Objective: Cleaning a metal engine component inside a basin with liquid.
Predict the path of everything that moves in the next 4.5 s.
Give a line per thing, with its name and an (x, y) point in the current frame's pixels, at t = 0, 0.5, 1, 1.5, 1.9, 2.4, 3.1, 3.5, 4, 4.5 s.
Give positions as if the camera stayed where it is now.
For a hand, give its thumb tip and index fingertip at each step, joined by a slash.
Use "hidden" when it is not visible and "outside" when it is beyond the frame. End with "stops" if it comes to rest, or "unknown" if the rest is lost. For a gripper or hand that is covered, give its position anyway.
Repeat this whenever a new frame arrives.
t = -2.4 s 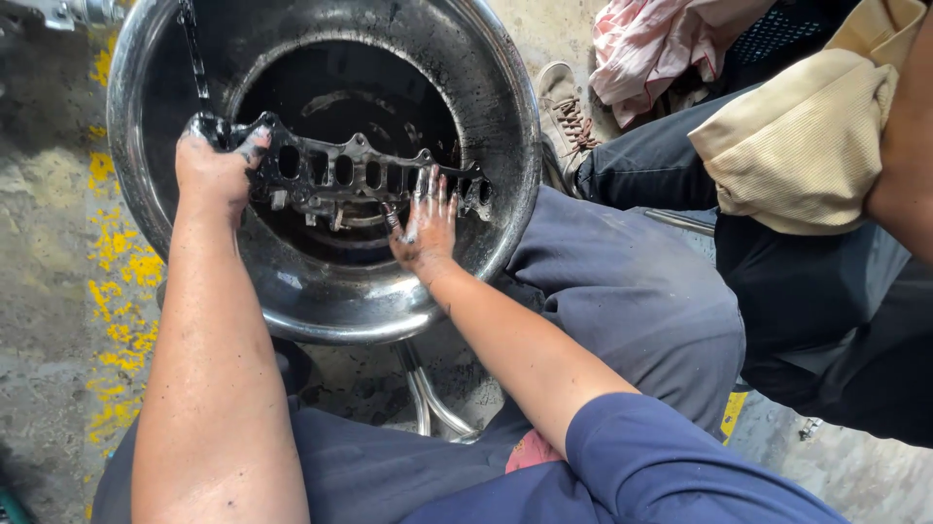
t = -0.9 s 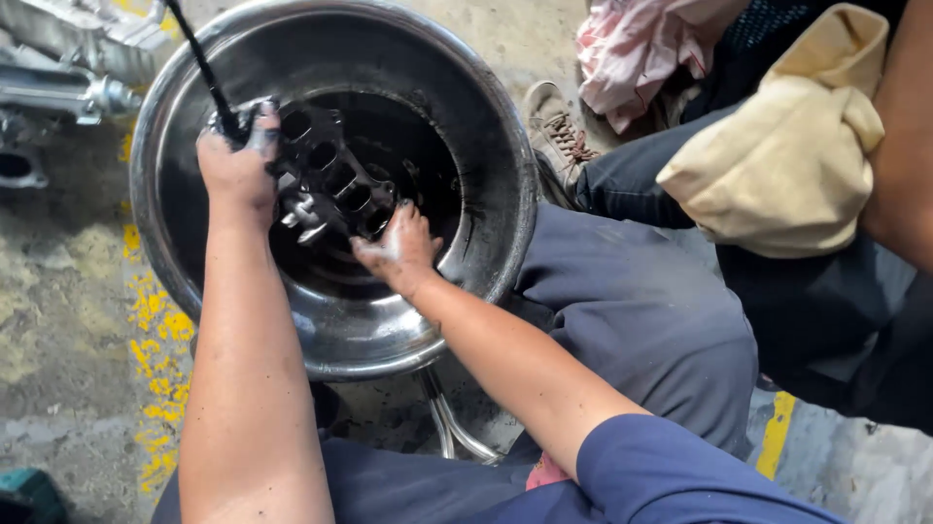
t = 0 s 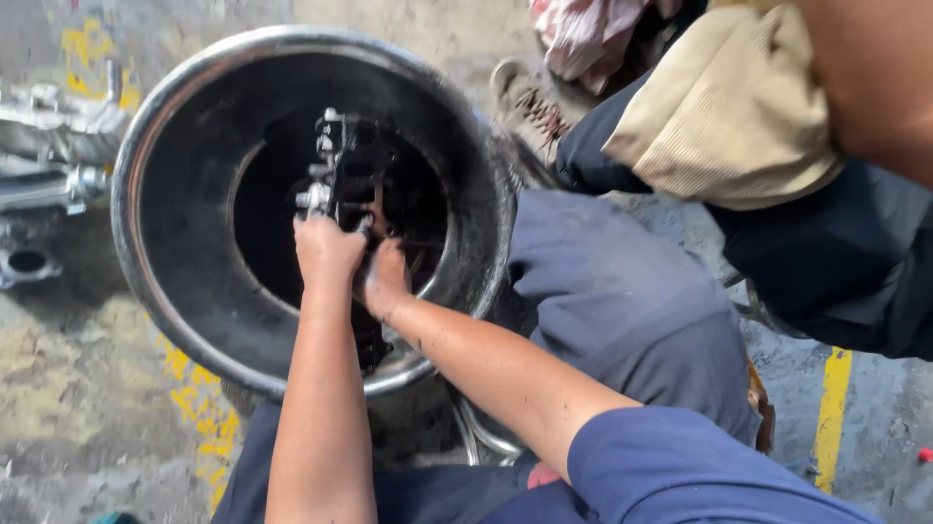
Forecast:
metal intake manifold: (343, 218) (364, 225) (356, 251) (359, 259) (350, 266) (319, 287) (320, 295) (319, 302) (319, 286) (323, 293)
small dark wire brush: (282, 193) (330, 200) (311, 242) (321, 271) (328, 286) hidden hidden hidden hidden hidden
left hand: (369, 227)/(338, 230) (368, 238)/(336, 248) (309, 275)/(290, 285) (302, 311)/(300, 306) (359, 336)/(330, 298) (327, 331)/(314, 307) (318, 343)/(309, 320) (317, 350)/(306, 325) (327, 352)/(304, 318) (320, 347)/(308, 316)
right hand: (364, 254)/(379, 257) (376, 267)/(392, 255) (365, 277)/(375, 266) (352, 238)/(400, 266) (357, 237)/(400, 256) (357, 205)/(385, 176) (368, 235)/(373, 204) (370, 194)/(396, 176) (351, 214)/(367, 177) (381, 217)/(373, 182)

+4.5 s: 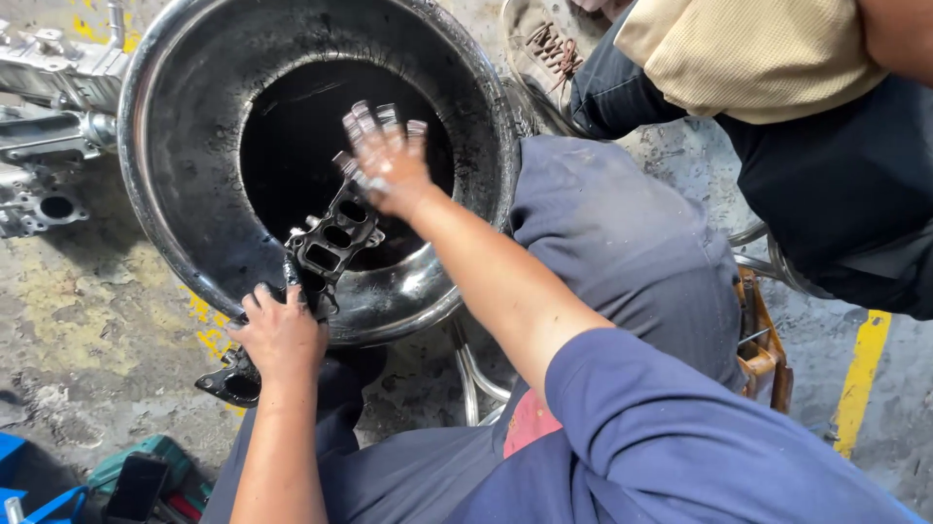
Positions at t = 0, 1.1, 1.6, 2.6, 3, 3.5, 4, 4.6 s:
metal intake manifold: (309, 265) (292, 269) (269, 253) (279, 270) (288, 287) (279, 283) (276, 289) (270, 287)
small dark wire brush: hidden hidden hidden (407, 138) (418, 112) (363, 146) (303, 262) (340, 172)
left hand: (307, 320)/(294, 289) (293, 318)/(281, 279) (283, 326)/(246, 279) (281, 328)/(246, 275) (285, 342)/(261, 292) (271, 320)/(261, 288) (277, 316)/(264, 294) (274, 322)/(258, 287)
right hand: (368, 184)/(359, 146) (332, 236)/(326, 176) (375, 101)/(386, 85) (413, 136)/(420, 134) (435, 128)/(449, 117) (389, 160)/(400, 151) (310, 264)/(350, 250) (336, 182)/(356, 173)

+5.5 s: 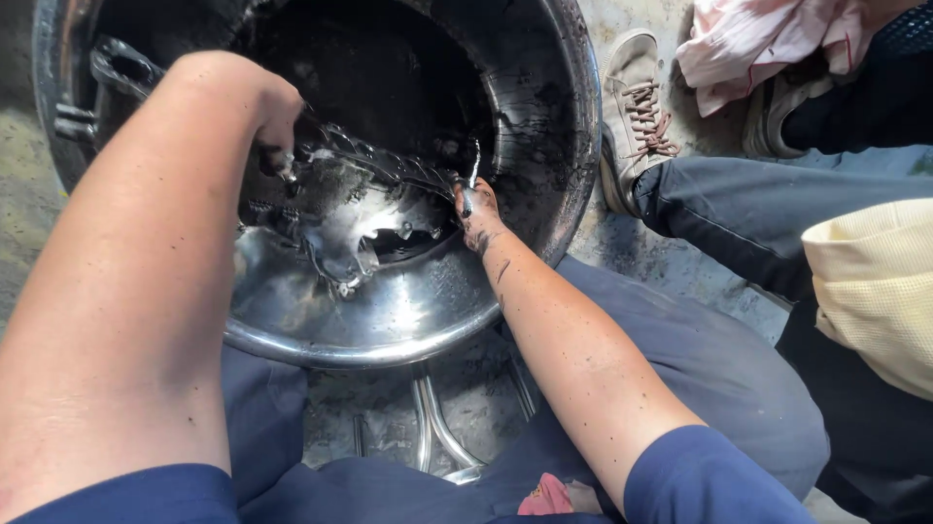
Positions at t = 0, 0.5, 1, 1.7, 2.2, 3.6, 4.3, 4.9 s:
metal intake manifold: (313, 182) (331, 184) (337, 175) (342, 160) (349, 145) (368, 137) (346, 137) (360, 141)
small dark wire brush: (472, 175) (476, 190) (452, 209) (460, 208) (477, 175) (464, 179) (434, 154) (429, 142)
left hand: (281, 168)/(275, 150) (302, 162)/(292, 140) (328, 154)/(301, 121) (350, 213)/(327, 227) (368, 196)/(340, 212) (401, 194)/(352, 186) (323, 222)/(325, 215) (357, 229)/(350, 220)
right hand: (458, 183)/(458, 182) (460, 189)/(460, 205) (463, 206)/(468, 204) (461, 200)/(484, 203) (477, 206)/(488, 194) (456, 214)/(468, 210) (440, 176)/(436, 171) (440, 181)/(439, 176)

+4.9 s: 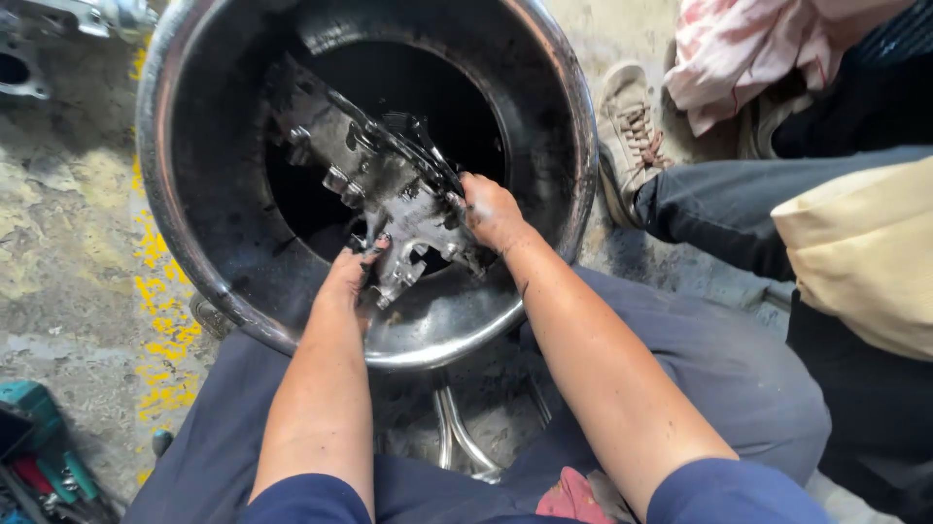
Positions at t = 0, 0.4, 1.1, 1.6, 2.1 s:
metal intake manifold: (379, 167) (376, 179) (381, 220) (371, 229) (382, 220)
small dark wire brush: (440, 160) (418, 203) (395, 250) (390, 265) (395, 256)
left hand: (382, 248)/(375, 241) (387, 230)/(387, 232) (277, 207)/(305, 198) (288, 217)/(304, 213) (308, 217)/(315, 206)
right hand: (453, 195)/(452, 190) (447, 237)/(438, 215) (444, 276)/(441, 266) (439, 280)/(437, 268) (444, 255)/(428, 239)

